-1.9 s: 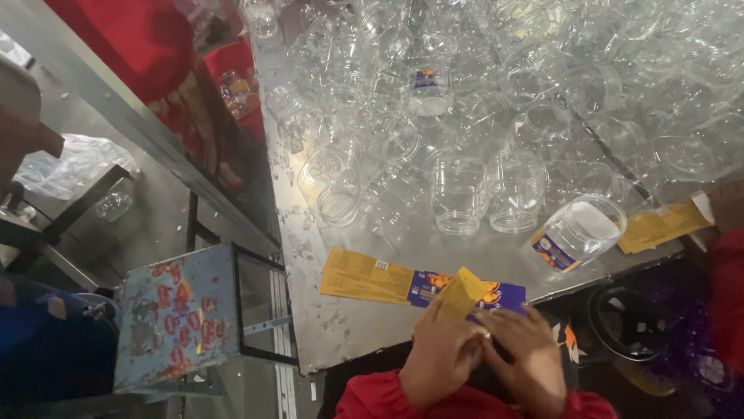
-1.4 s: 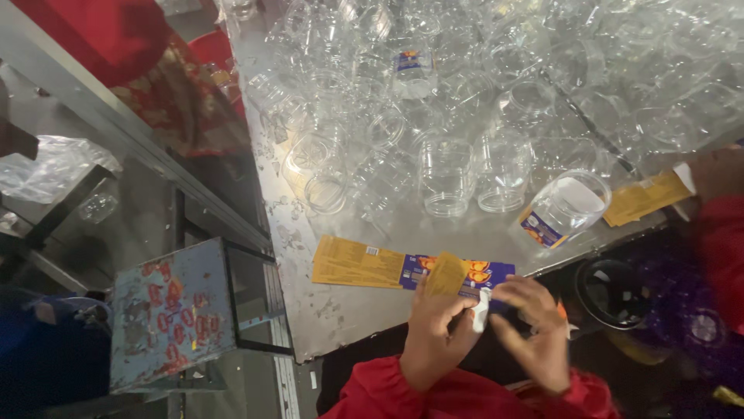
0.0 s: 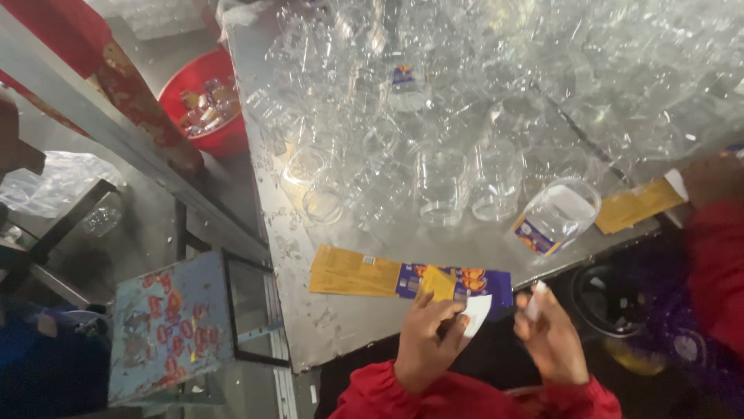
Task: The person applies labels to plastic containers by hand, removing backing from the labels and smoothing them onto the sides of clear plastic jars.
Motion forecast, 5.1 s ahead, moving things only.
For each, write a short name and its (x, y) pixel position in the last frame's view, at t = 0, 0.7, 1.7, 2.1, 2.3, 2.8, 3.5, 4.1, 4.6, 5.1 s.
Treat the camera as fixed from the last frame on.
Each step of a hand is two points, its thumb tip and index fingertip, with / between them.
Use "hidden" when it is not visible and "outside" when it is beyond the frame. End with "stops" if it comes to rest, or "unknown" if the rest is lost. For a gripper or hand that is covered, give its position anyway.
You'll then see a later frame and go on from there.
purple and yellow label: (451, 297) (495, 310) (478, 364) (403, 344) (402, 342) (445, 317) (488, 319) (597, 334) (576, 375) (475, 370)
clear plastic jar: (377, 194) (377, 194) (377, 194) (377, 194) (377, 194) (377, 194) (377, 194) (379, 250) (461, 356) (460, 345)
left hand: (465, 318)/(463, 312) (476, 333)/(476, 318) (474, 356)/(475, 341) (464, 343)/(458, 340) (468, 340)/(461, 341) (437, 312)/(434, 299) (431, 284)/(406, 254) (346, 249)/(355, 250) (448, 363)/(465, 336) (447, 357)/(472, 314)
right hand: (544, 296)/(534, 298) (504, 325)/(505, 333) (489, 343)/(483, 342) (467, 348)/(465, 336) (474, 334)/(465, 335) (595, 283)/(594, 291) (522, 321)/(518, 311) (649, 328)/(652, 326) (585, 347)/(576, 340) (539, 348)/(542, 329)

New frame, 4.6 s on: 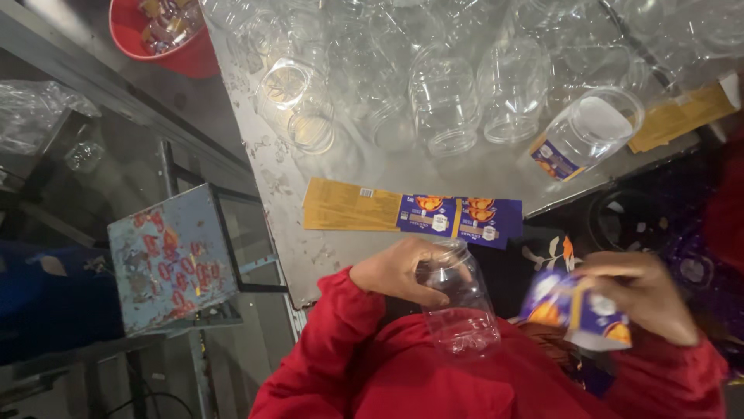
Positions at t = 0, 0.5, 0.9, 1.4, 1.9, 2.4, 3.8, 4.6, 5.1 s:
purple and yellow label: (575, 308) (471, 310) (502, 281) (491, 254) (505, 259) (503, 276) (371, 168) stops
clear plastic jar: (458, 300) (455, 289) (502, 277) (487, 243) (494, 258) (482, 274) (363, 150) stops
purple and yellow label: hidden hidden hidden hidden hidden hidden (445, 221) (625, 145) (468, 254)
left hand: (444, 306)/(462, 278) (442, 300)/(471, 255) (468, 281)/(482, 230) (460, 241)/(452, 205) (477, 282)/(469, 222) (493, 307)/(486, 248) (455, 228)/(451, 230) (444, 219)/(444, 197) (483, 280)/(476, 278)
right hand: (589, 281)/(580, 274) (542, 287)/(546, 268) (533, 282)/(540, 265) (489, 306)/(485, 293) (498, 317)/(500, 307) (522, 252)/(542, 212) (506, 244)/(512, 218) (700, 225)/(701, 223) (495, 271)/(497, 256)

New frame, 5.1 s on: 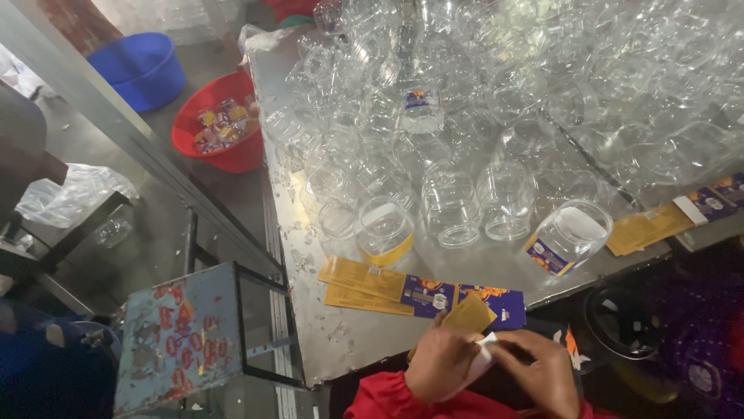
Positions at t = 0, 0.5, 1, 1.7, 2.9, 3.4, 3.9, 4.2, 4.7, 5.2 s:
purple and yellow label: (471, 332) (476, 332) (470, 322) (481, 378) (472, 365) (474, 351) (447, 339) (445, 335) (422, 300) (363, 348)
left hand: (486, 356)/(479, 355) (471, 338)/(474, 335) (445, 307)/(447, 297) (469, 370)/(468, 367) (465, 354)/(471, 349) (468, 355)/(470, 347) (440, 325)/(436, 319) (433, 319)/(431, 313) (396, 290)/(403, 284) (344, 311)/(349, 314)
right hand: (497, 352)/(499, 337) (564, 317)/(556, 317) (495, 345)/(490, 342) (482, 374)/(487, 368) (503, 336)/(493, 336) (482, 351)/(479, 345) (629, 299)/(626, 313) (598, 303)/(600, 301) (566, 311)/(566, 302) (559, 314)/(556, 305)

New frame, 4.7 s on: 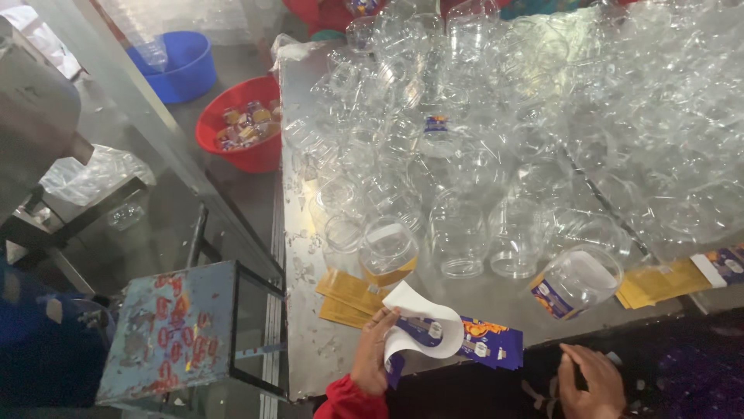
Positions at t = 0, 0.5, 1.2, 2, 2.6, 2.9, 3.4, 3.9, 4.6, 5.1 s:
purple and yellow label: (421, 326) (357, 367) (462, 358) (578, 407) outside outside outside outside (474, 412) (510, 393)
clear plastic jar: (457, 234) (457, 234) (457, 234) (469, 265) (478, 377) (450, 389) (452, 390) (447, 390) (456, 383) (505, 387)
left hand: (397, 312)/(404, 307) (343, 327)/(348, 331) (450, 346)/(454, 345) (468, 316)/(453, 277) (468, 384)/(480, 354) (458, 353)/(440, 359) (457, 356)/(453, 359) (446, 358)/(449, 349) (440, 395)/(466, 359) (475, 384)/(488, 334)
right hand: (566, 355)/(567, 346) (559, 357)/(557, 347) (477, 384)/(470, 372) (617, 402)/(611, 393) outside/(537, 411) outside/(523, 405) outside outside (531, 391)/(545, 390) (544, 414)/(553, 397)

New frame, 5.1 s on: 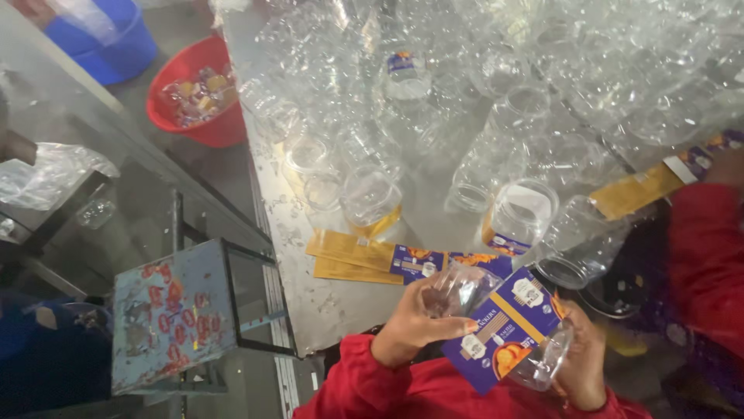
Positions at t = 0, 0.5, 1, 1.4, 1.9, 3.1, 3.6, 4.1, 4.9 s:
purple and yellow label: (378, 221) (378, 221) (378, 221) (378, 221) (378, 221) (395, 201) outside outside (666, 369)
clear plastic jar: (372, 204) (372, 204) (372, 204) (372, 204) (372, 204) (417, 209) outside outside (702, 383)
purple and yellow label: (506, 328) (494, 312) (507, 299) (508, 314) (495, 289) (440, 287) outside outside outside
clear plastic jar: (500, 326) (491, 301) (495, 298) (486, 312) (472, 288) (459, 286) outside outside outside
clear jar with purple label: (520, 216) (520, 216) (520, 216) (520, 216) (520, 216) (499, 212) outside outside outside
clear wide-mouth plastic jar: (581, 242) (581, 242) (581, 242) (581, 242) (581, 242) (581, 242) (581, 242) (581, 242) (555, 257)
left hand: (470, 330)/(479, 279) (463, 301)/(454, 264) (484, 331)/(471, 268) (487, 336)/(467, 277) (492, 319)/(485, 282) (430, 252)/(432, 229) (512, 290)/(520, 258) (514, 300)/(518, 269) (546, 246)/(577, 222)
right hand: (540, 339)/(547, 323) (503, 352)/(505, 341) (501, 356)/(502, 344) (516, 322)/(526, 309) (547, 281)/(568, 257) (469, 250)/(461, 233) outside outside outside/(706, 413)

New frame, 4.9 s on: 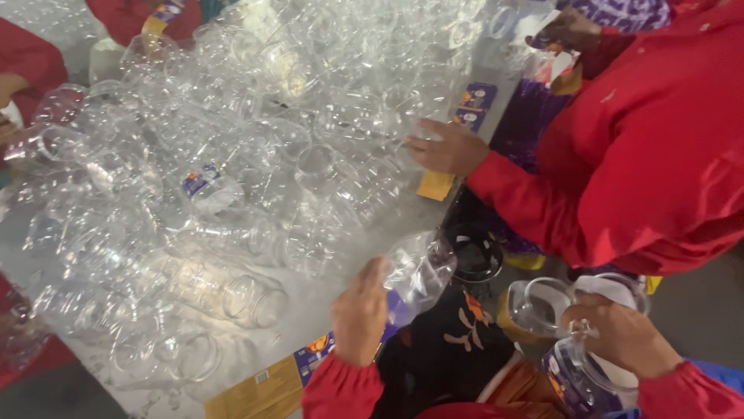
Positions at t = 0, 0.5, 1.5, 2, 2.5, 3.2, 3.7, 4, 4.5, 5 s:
purple and yellow label: (517, 312) (423, 293) (399, 294) (346, 247) (359, 238) (444, 247) (452, 324) (542, 353) outside hidden
clear plastic jar: (537, 308) (441, 288) (412, 284) (359, 238) (379, 235) (456, 246) (468, 313) (565, 344) outside hidden
purple and yellow label: (572, 378) (492, 356) (457, 349) (394, 291) (402, 293) (466, 324) (531, 398) outside outside hidden
clear plastic jar: (593, 372) (518, 346) (476, 336) (407, 278) (420, 287) (478, 318) (542, 387) outside outside hidden
clear jar with purple label: (610, 297) (521, 267) (492, 266) (433, 224) (453, 223) (499, 248) (540, 271) (649, 315) outside hidden
clear wide-mouth plastic jar: (414, 270) (289, 318) (286, 305) (286, 305) (286, 305) (286, 305) hidden hidden hidden hidden
left hand: (376, 290)/(380, 259) (254, 346)/(246, 314) (377, 358)/(366, 333) (365, 359)/(369, 344) (380, 352)/(364, 328) (378, 344)/(361, 320) (385, 339)/(369, 314) (383, 346)/(368, 320) (380, 350)/(364, 325) (372, 340)/(364, 344)
right hand: (574, 335)/(563, 319) (512, 308)/(492, 284) (471, 297)/(461, 277) (404, 249)/(396, 236) (420, 256)/(419, 244) (493, 280)/(497, 261) (527, 335)/(523, 315) (627, 386)/(618, 359) outside (478, 322)/(471, 306)

